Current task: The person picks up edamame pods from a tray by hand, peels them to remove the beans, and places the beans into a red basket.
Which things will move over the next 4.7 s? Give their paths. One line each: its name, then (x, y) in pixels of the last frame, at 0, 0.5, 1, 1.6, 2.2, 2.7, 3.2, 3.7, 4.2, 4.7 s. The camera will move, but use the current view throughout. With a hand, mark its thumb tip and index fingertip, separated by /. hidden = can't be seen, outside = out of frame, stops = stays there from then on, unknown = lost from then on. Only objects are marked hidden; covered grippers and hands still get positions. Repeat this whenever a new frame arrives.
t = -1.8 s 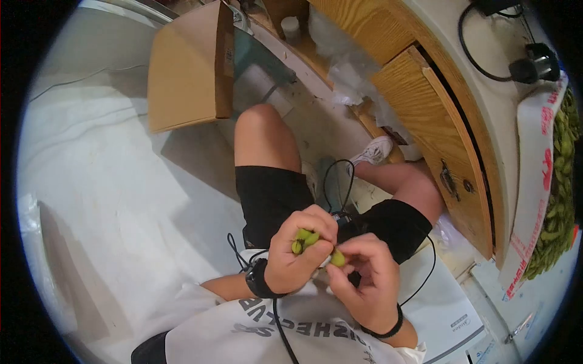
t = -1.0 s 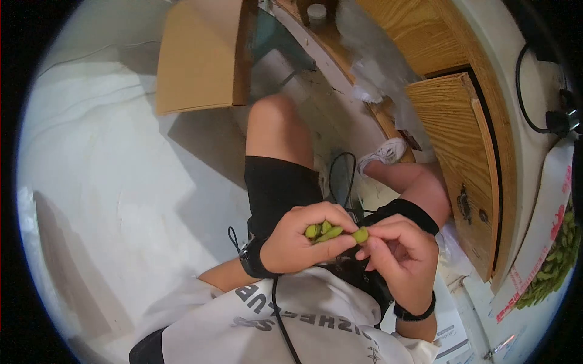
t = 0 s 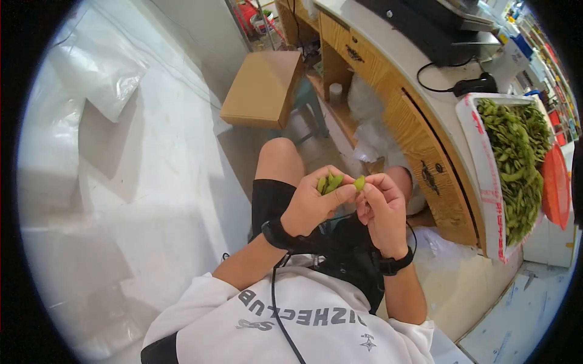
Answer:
bunch of green edamame pods: (329, 184) (354, 199) (387, 200) (354, 171) (328, 162) (282, 132) (310, 147) (301, 135) (292, 122) (372, 170)
green edamame pod: (360, 183) (385, 208) (411, 212) hidden hidden hidden hidden hidden hidden hidden
green edamame pod: hidden hidden hidden hidden hidden hidden (324, 183) (323, 160) (322, 115) (407, 174)
left hand: (351, 189)/(348, 187) (377, 207)/(375, 204) (408, 215)/(402, 214) (372, 179)/(368, 182) (345, 166)/(338, 168) (291, 126)/(292, 130) (316, 144)/(319, 145) (318, 146)/(321, 145) (303, 118)/(305, 117) (397, 180)/(398, 174)
right hand: (366, 185)/(365, 183) (408, 214)/(397, 206) (418, 219)/(415, 213) (562, 153)/(560, 157) (557, 159)/(548, 158) (328, 166)/(331, 167) (326, 185)/(330, 187) (323, 186)/(328, 188) (320, 112)/(322, 114) (417, 185)/(409, 182)

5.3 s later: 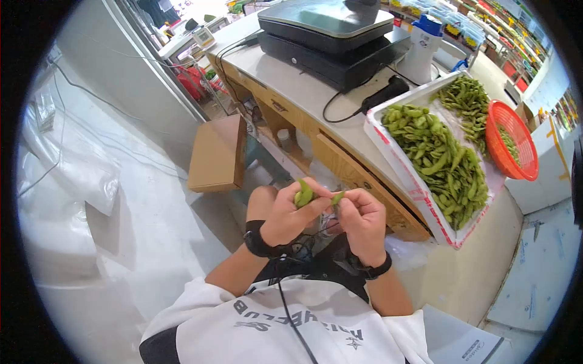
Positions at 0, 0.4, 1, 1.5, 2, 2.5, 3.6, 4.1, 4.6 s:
bunch of green edamame pods: (303, 194) (319, 168) (301, 170) (298, 179) (300, 181) (298, 176) (300, 188) (293, 179) (297, 174)
green edamame pod: (337, 198) (349, 178) (329, 180) (325, 179) (326, 183) (321, 181) (316, 210) (315, 199) (414, 143)
handful of shelled green beans: hidden hidden hidden (334, 185) (335, 191) hidden hidden (333, 202) (441, 155)
left hand: (326, 198)/(328, 196) (337, 175)/(339, 174) (316, 175)/(319, 174) (315, 184)/(317, 173) (314, 179)/(320, 178) (314, 177)/(313, 172) (311, 199)/(312, 195) (307, 189)/(305, 184) (313, 181)/(317, 178)
right hand: (343, 201)/(336, 199) (353, 180)/(348, 179) (331, 178)/(330, 179) (322, 178)/(323, 180) (323, 183)/(325, 186) (327, 183)/(333, 184) (318, 206)/(322, 205) (338, 193)/(326, 194) (426, 135)/(425, 144)

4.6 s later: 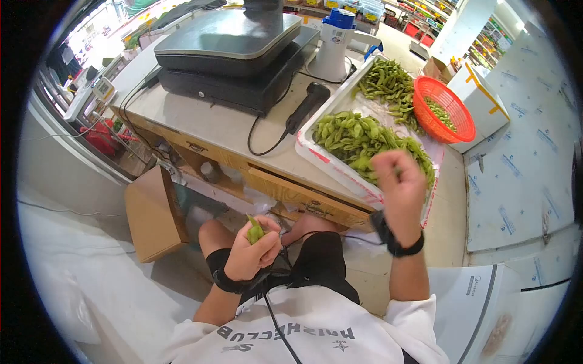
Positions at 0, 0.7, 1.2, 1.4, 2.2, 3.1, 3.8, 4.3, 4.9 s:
bunch of green edamame pods: (254, 232) (278, 252) (268, 250) (265, 243) (248, 244) (244, 246) (262, 247) (258, 240) (259, 241)
green edamame pod: hidden hidden (303, 239) (291, 242) (280, 241) (273, 232) (278, 227) stops
handful of shelled green beans: (397, 172) (349, 205) (319, 223) (305, 231) hidden (294, 238) (297, 233) (293, 233) (288, 233)
left hand: (274, 233)/(275, 228) (294, 259)/(296, 252) (288, 255)/(293, 251) (284, 244)/(285, 240) (267, 244)/(268, 242) (265, 245)/(262, 239) (275, 241)/(269, 233) (270, 234)/(267, 230) (268, 236)/(266, 229)
right hand: (378, 158)/(377, 164) (282, 255)/(284, 243) (305, 225)/(305, 231) (287, 230)/(289, 233) (285, 362)/(291, 348) (277, 239)/(274, 239) (282, 231)/(284, 234) (274, 230)/(274, 230) (274, 233)/(275, 228)

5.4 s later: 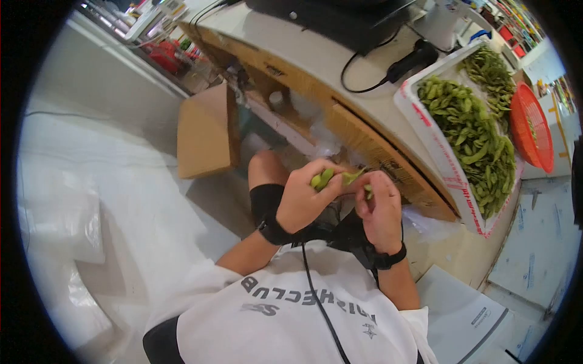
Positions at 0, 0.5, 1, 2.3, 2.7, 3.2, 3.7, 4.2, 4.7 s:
bunch of green edamame pods: (322, 179) (327, 182) (326, 188) (318, 240) (321, 246) (338, 245) (311, 246) (309, 215) (344, 218)
green edamame pod: (353, 177) (360, 192) (517, 124) hidden hidden hidden hidden hidden hidden
green edamame pod: hidden hidden hidden hidden hidden hidden (330, 263) (335, 241) (364, 230)
handful of shelled green beans: (368, 191) (394, 194) hidden hidden hidden hidden (356, 271) (359, 260) (381, 244)
left hand: (337, 178)/(340, 173) (348, 191)/(354, 187) (348, 196)/(355, 192) (337, 246)/(341, 238) (341, 254)/(347, 246) (356, 242)/(363, 246) (316, 223)/(320, 234) (305, 179)/(311, 188) (359, 225)/(362, 224)
right hand: (367, 181)/(363, 178) (376, 188)/(371, 185) (522, 127)/(523, 131) (354, 270)/(364, 268) (372, 296)/(380, 297) (390, 298)/(389, 300) (335, 268)/(337, 263) (336, 258)/(344, 256) (362, 242)/(367, 239)

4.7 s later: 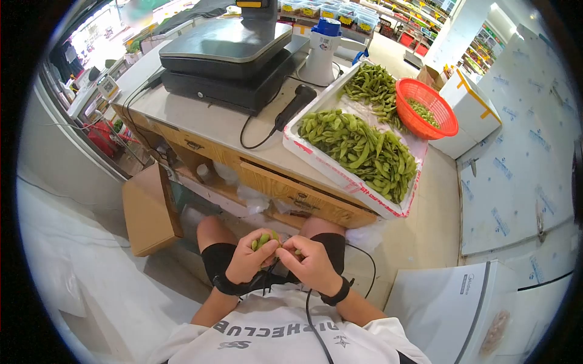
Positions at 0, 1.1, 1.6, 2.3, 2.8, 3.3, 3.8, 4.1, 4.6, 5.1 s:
bunch of green edamame pods: (261, 241) (253, 243) (268, 240) (304, 230) (296, 227) (298, 232) (284, 224) (285, 228) (272, 230) (276, 234)
green edamame pod: (280, 246) (282, 231) (297, 233) (329, 221) (323, 220) (317, 222) (308, 220) (310, 231) (378, 110) hidden
handful of shelled green beans: (297, 252) hidden (313, 248) (341, 232) (335, 233) (329, 234) (323, 234) (336, 228) (339, 219) (343, 208)
left hand: (274, 243)/(277, 242) (271, 243)/(274, 238) (286, 242)/(287, 238) (320, 229)/(318, 225) (311, 228)/(313, 224) (303, 229)/(305, 218) (295, 224)/(298, 220) (302, 230)/(306, 228) (288, 231)/(295, 228) (292, 238)/(296, 230)
right hand: (279, 254)/(285, 252) (287, 241)/(280, 239) (298, 242)/(293, 243) (329, 227)/(328, 232) (318, 225)/(315, 226) (311, 226)/(309, 222) (323, 228)/(316, 229) (322, 223)/(320, 227) (382, 112)/(388, 118) (320, 210)/(321, 199)

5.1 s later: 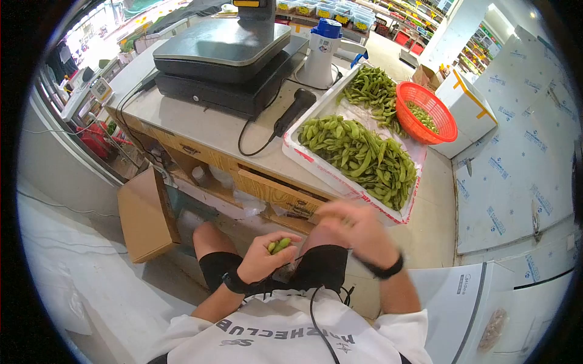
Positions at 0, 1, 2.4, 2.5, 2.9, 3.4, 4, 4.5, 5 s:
bunch of green edamame pods: (279, 245) (289, 258) (282, 247) (283, 247) (283, 245) (286, 251) (280, 246) (284, 253) (287, 251)
green edamame pod: hidden (299, 259) (308, 233) (308, 234) (310, 231) (309, 236) stops
handful of shelled green beans: (348, 221) (321, 255) (321, 248) (321, 248) (320, 247) (320, 247) hidden hidden hidden
left hand: (295, 249)/(299, 241) (306, 266)/(301, 262) (298, 245)/(299, 243) (299, 246)/(300, 243) (300, 240)/(298, 235) (301, 248)/(299, 243) (295, 240)/(298, 239) (295, 248)/(297, 240) (295, 248)/(294, 240)
right hand: (325, 224)/(325, 212) (302, 261)/(302, 253) (307, 246)/(307, 246) (308, 247)/(309, 247) (309, 244)/(311, 246) (307, 246)/(310, 248) (306, 243)/(305, 243) (300, 244)/(300, 243) (299, 243)/(299, 240)

